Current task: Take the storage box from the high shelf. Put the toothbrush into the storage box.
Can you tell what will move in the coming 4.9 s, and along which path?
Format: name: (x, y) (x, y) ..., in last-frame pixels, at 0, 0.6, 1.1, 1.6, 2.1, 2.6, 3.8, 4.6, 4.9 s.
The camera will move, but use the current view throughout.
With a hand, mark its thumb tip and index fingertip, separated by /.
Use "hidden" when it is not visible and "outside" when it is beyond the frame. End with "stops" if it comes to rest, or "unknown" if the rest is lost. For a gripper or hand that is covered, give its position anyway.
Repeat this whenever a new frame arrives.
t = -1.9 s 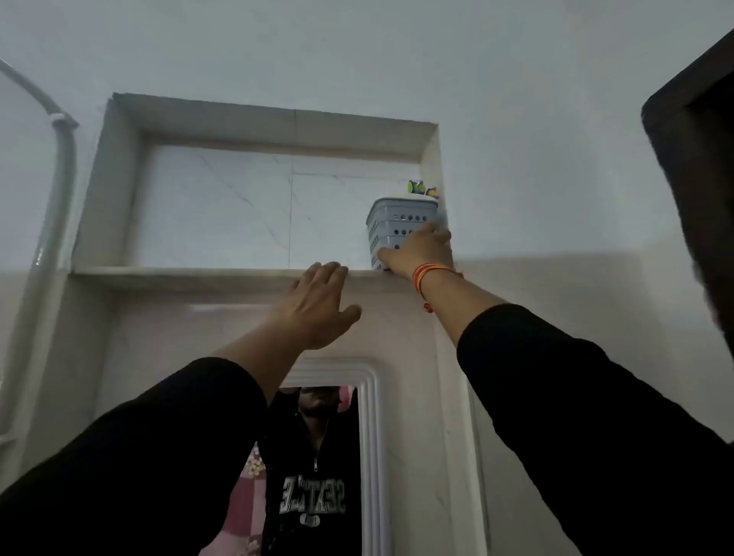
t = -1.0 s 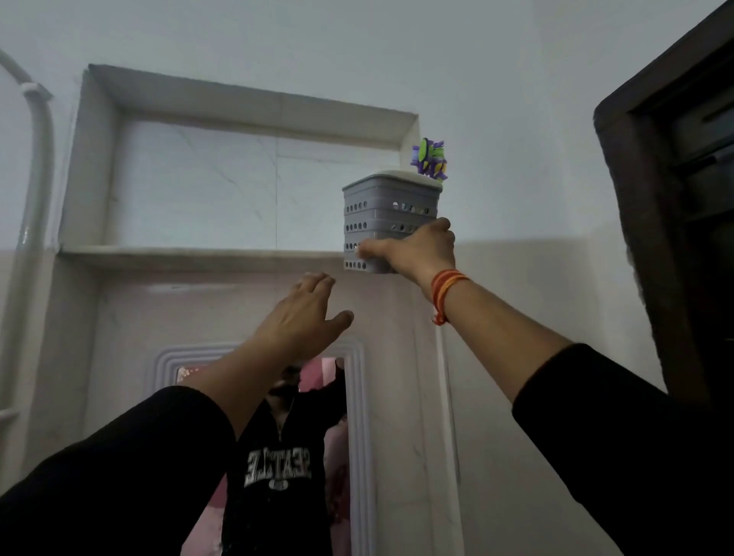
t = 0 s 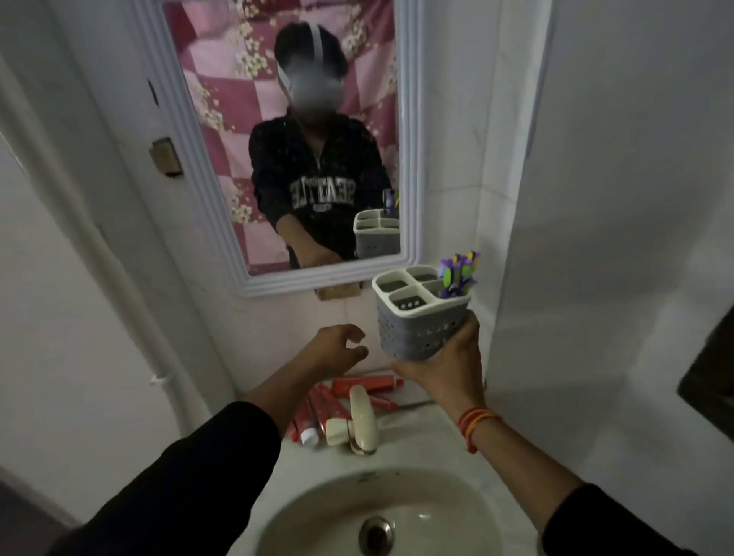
gray perforated storage box: (420, 312) (426, 404) (418, 409) stops
wide red toothpaste tube: (366, 384) (366, 384) (385, 380) (380, 351) (413, 363) (425, 378) (429, 385) stops
small red toothpaste tube: (380, 402) (380, 402) (380, 402) (380, 402) (380, 402) (380, 402) (386, 358) (397, 398) (401, 414)
left hand: (365, 351)/(360, 338) (381, 387)/(375, 373) (382, 384)/(376, 380) (400, 364)/(378, 346) (417, 349)/(418, 334) (428, 353)/(419, 361) (381, 353)/(379, 349) (427, 366)/(421, 367) (372, 363)/(369, 365)
right hand: (389, 361)/(452, 309) (398, 449)/(452, 402) (401, 453)/(442, 405) (427, 443)/(433, 419) (421, 453)/(432, 415) (428, 428)/(431, 414) (423, 454)/(427, 418) (421, 455)/(430, 415) (415, 453)/(429, 419)

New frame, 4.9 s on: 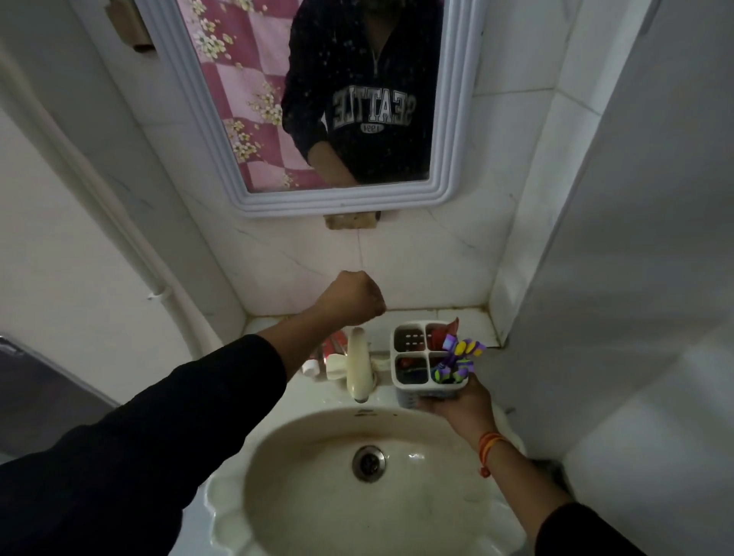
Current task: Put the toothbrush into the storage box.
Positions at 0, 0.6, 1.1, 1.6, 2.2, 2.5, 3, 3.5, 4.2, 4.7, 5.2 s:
small red toothpaste tube: (341, 342) (344, 342) (356, 298) (406, 328) (406, 340) stops
small red toothpaste tube: (328, 349) (328, 349) (328, 349) (328, 349) (328, 349) (328, 349) (336, 307) (393, 293) (412, 337) hidden hidden
red toothpaste tube with white cap: (312, 361) (312, 361) (312, 361) (312, 361) (312, 361) (312, 361) (312, 361) (312, 361) (312, 361) (312, 361) (321, 347)
left hand: (380, 307)/(378, 308) (358, 337)/(338, 319) (374, 306)/(361, 305) (405, 324)/(405, 310) (379, 316)/(377, 314) (335, 329)/(325, 321) (350, 334)/(335, 328) (400, 284)/(390, 272) (418, 335)/(401, 330) (319, 336)/(313, 335) (335, 340)/(321, 342)

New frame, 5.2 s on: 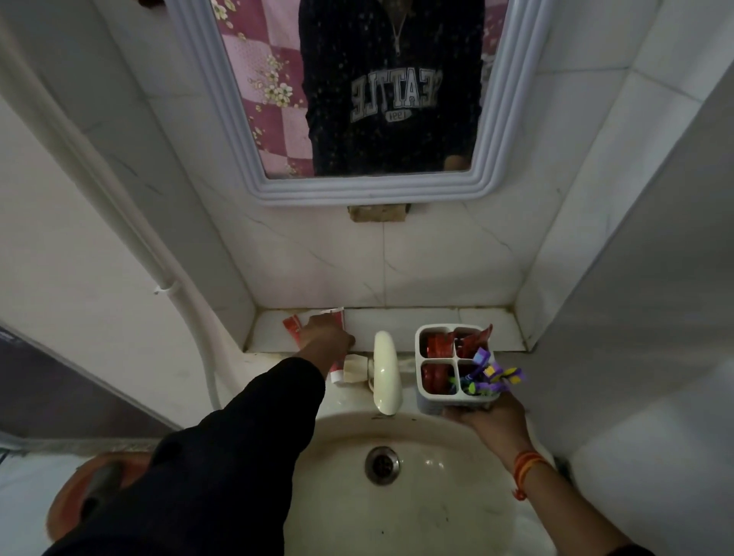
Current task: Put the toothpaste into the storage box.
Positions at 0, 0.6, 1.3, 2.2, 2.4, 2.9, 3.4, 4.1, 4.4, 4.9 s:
gray perforated storage box: (455, 368) (455, 371) (454, 375) (454, 371) (455, 370) (455, 369) (456, 372) (455, 374) (453, 372) (492, 321)
wide red toothpaste tube: (473, 340) (474, 340) (473, 338) (472, 340) (471, 340) (472, 341) (473, 341) (470, 340) (469, 341) (504, 286)
red toothpaste tube with white cap: (336, 346) (465, 322) (555, 463) (461, 408) (448, 394) (439, 387) (457, 403) (479, 408) (483, 402) (522, 319)
small red toothpaste tube: (294, 329) (294, 329) (294, 329) (294, 329) (294, 329) (335, 328) (425, 296) (444, 351) (433, 348) (472, 296)
left hand: (350, 340)/(335, 341) (426, 282)/(417, 268) (447, 367)/(450, 351) (365, 313)/(358, 317) (322, 341)/(314, 344) (351, 339)/(349, 337) (444, 299)/(430, 288) (447, 362)/(443, 351) (452, 312)/(412, 339) (483, 252)/(470, 274)
right hand: (445, 416)/(458, 386) (445, 418)/(460, 383) (445, 415)/(460, 383) (441, 412)/(459, 383) (443, 415)/(459, 381) (446, 414)/(460, 382) (444, 417)/(460, 382) (444, 414)/(460, 381) (450, 416)/(464, 382) (488, 353)/(505, 327)

